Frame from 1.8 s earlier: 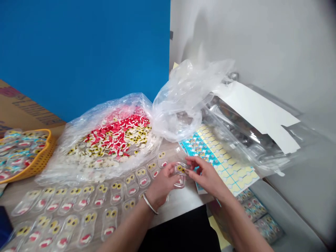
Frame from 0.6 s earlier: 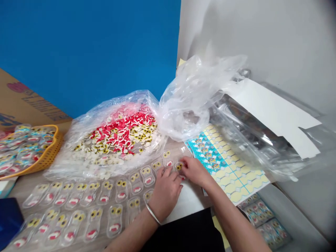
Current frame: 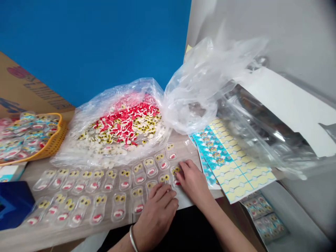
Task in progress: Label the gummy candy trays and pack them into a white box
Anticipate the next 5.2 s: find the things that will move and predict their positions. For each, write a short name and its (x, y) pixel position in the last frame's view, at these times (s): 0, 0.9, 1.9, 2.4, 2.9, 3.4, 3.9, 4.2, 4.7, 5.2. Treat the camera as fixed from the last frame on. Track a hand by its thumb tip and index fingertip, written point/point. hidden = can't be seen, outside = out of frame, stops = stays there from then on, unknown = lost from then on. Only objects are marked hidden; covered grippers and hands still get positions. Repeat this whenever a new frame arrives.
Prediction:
clear gummy candy tray: hidden (143, 154) (134, 143) (135, 142) (134, 143) (134, 144) (135, 140) (136, 135) (144, 144) (177, 157)
yellow gummy eyes: hidden hidden hidden hidden hidden hidden (134, 134) (135, 129) (144, 138) (178, 152)
red and white gummy mouth: hidden hidden hidden hidden hidden hidden hidden hidden (143, 148) (177, 161)
left hand: (175, 205)/(179, 206) (142, 147)/(143, 144) (132, 136)/(133, 137) (133, 136)/(137, 136) (132, 136)/(136, 136) (132, 136)/(136, 135) (133, 132)/(136, 132) (131, 126)/(133, 126) (143, 136)/(147, 135) (177, 150)/(177, 148)
right hand: (179, 172)/(178, 166) (153, 151)/(149, 149) (143, 132)/(141, 133) (138, 139)/(132, 139) (138, 139)/(134, 138) (136, 141)/(137, 142) (140, 131)/(136, 132) (143, 114)/(141, 114) (147, 146)/(144, 151) (208, 148)/(204, 145)

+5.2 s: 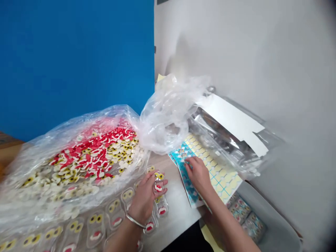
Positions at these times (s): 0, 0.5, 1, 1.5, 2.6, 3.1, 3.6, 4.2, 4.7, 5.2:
clear gummy candy tray: (159, 182) (168, 179) (168, 173) (174, 178) (170, 181) (172, 181) (170, 180) (169, 178) (170, 180) (171, 182)
clear plastic tray lid: hidden (173, 134) (178, 151) (180, 172) (177, 176) (177, 175) (177, 176) (178, 179) (177, 177) (179, 178)
yellow gummy eyes: (159, 176) (169, 173) (165, 166) hidden hidden hidden hidden hidden hidden hidden
red and white gummy mouth: (158, 188) (168, 184) (169, 177) hidden hidden hidden hidden hidden hidden hidden
left hand: (157, 175)/(158, 172) (167, 171)/(167, 170) (171, 164)/(166, 161) (180, 171)/(176, 173) (178, 173)/(176, 175) (180, 173)/(177, 176) (180, 175)/(178, 177) (175, 178)/(175, 178) (177, 180)/(178, 181) (179, 177)/(179, 180)
right hand: (186, 165)/(183, 163) (177, 137)/(174, 134) (181, 150)/(181, 148) (185, 173)/(182, 173) (180, 178)/(178, 178) (179, 176)/(180, 180) (178, 177)/(180, 179) (181, 181)/(183, 180) (179, 184)/(181, 180) (180, 178)/(182, 177)

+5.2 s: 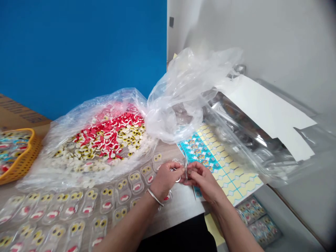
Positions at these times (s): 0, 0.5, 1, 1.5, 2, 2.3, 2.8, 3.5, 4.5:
clear gummy candy tray: (176, 172) (173, 169) (165, 158) (169, 159) (172, 158) (172, 157) (163, 163) (166, 164) (168, 193)
clear plastic tray lid: (185, 170) (189, 143) hidden hidden hidden hidden hidden hidden hidden
clear plastic tray lid: hidden hidden hidden (188, 125) (177, 155) (178, 153) (197, 153) (181, 155) (168, 191)
yellow gummy eyes: hidden (173, 164) (165, 152) (169, 152) (166, 154) (165, 155) (163, 157) (166, 158) (168, 184)
red and white gummy mouth: hidden hidden hidden hidden (171, 162) (172, 161) (163, 168) (166, 169) (166, 201)
left hand: (185, 169)/(185, 171) (180, 163)/(178, 161) (169, 152)/(169, 151) (174, 150)/(173, 149) (174, 149)/(176, 150) (175, 150)/(175, 149) (165, 156)/(162, 147) (157, 154)/(165, 153) (169, 189)/(166, 175)
right hand: (186, 170)/(189, 169) (185, 147)/(189, 144) (187, 121)/(185, 121) (192, 122)/(193, 126) (179, 149)/(180, 146) (179, 156)/(176, 147) (199, 154)/(196, 151) (179, 161)/(180, 150) (172, 189)/(175, 183)

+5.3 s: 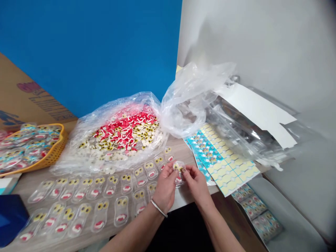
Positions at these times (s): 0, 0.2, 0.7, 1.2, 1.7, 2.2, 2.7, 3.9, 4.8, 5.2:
clear gummy candy tray: (178, 174) (179, 174) (183, 175) (181, 175) (182, 174) (181, 176) (181, 176) (178, 151) (172, 155) (169, 156)
clear gummy candy tray: hidden hidden hidden hidden hidden hidden hidden hidden (181, 144) (172, 151)
clear plastic tray lid: (179, 172) (179, 173) (183, 173) (181, 174) (182, 173) (181, 174) (181, 175) (178, 151) (172, 155) (169, 156)
yellow gummy eyes: (178, 168) (181, 167) (184, 166) (187, 164) (184, 163) (183, 164) (186, 162) (181, 144) (182, 128) (182, 117)
red and white gummy mouth: (178, 180) (178, 180) (180, 179) (180, 181) (181, 180) (180, 182) (182, 184) hidden hidden (175, 163)
left hand: (181, 170)/(178, 162) (182, 171)/(179, 163) (180, 167)/(180, 164) (185, 170)/(180, 164) (176, 163)/(179, 162) (177, 163)/(180, 162) (184, 167)/(186, 165) (168, 187)/(178, 184) (172, 152)/(173, 149) (179, 147)/(176, 147)
right hand: (182, 169)/(182, 169) (183, 169)/(183, 170) (189, 169)/(189, 167) (194, 167)/(195, 167) (189, 168)/(191, 167) (183, 171)/(184, 169) (183, 173)/(184, 170) (181, 151)/(181, 151) (186, 155)/(182, 154) (196, 148)/(194, 144)

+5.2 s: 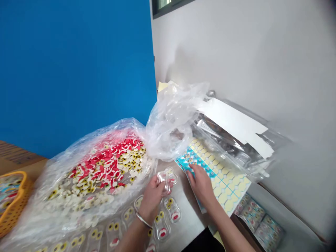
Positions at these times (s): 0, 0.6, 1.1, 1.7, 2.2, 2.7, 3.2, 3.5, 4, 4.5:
clear gummy candy tray: (163, 183) (177, 170) (119, 188) (127, 178) (130, 175) (130, 168) (127, 169) (129, 167) (128, 167) (146, 180)
yellow gummy eyes: hidden hidden hidden hidden hidden hidden (130, 160) (128, 161) (125, 163) (145, 173)
red and white gummy mouth: hidden hidden hidden hidden hidden hidden hidden hidden (131, 148) (145, 183)
left hand: (171, 178)/(168, 176) (177, 173)/(175, 163) (107, 184)/(118, 180) (118, 171)/(127, 169) (124, 168)/(128, 167) (127, 162)/(126, 162) (124, 161)/(126, 161) (125, 160)/(127, 161) (130, 160)/(128, 161) (144, 171)/(147, 170)
right hand: (189, 173)/(186, 167) (180, 175)/(176, 173) (136, 161)/(134, 161) (133, 162)/(133, 162) (133, 157)/(132, 158) (133, 158)/(133, 159) (134, 160)/(130, 160) (130, 160)/(127, 163) (133, 149)/(130, 150) (148, 190)/(143, 189)

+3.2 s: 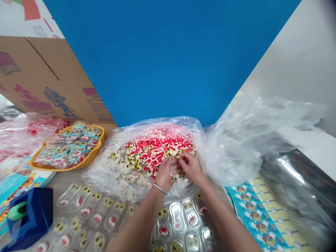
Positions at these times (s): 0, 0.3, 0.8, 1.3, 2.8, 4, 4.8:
clear gummy candy tray: (174, 167) (176, 165) (175, 165) (198, 195) outside (223, 220) (248, 243)
clear plastic tray lid: hidden hidden hidden hidden hidden (238, 230) (249, 243)
yellow gummy eyes: (177, 158) (176, 159) (173, 160) (198, 186) outside (224, 211) (245, 230)
red and white gummy mouth: hidden hidden (183, 147) (196, 196) outside (223, 227) outside
left hand: (174, 158)/(174, 157) (175, 157)/(176, 158) (181, 160)/(176, 158) (199, 183)/(201, 183) outside (224, 209)/(224, 205) (258, 238)/(252, 228)
right hand: (181, 160)/(177, 159) (179, 159)/(175, 160) (185, 149)/(181, 149) (199, 208)/(193, 203) outside (250, 247)/(244, 245) (255, 245)/(255, 240)

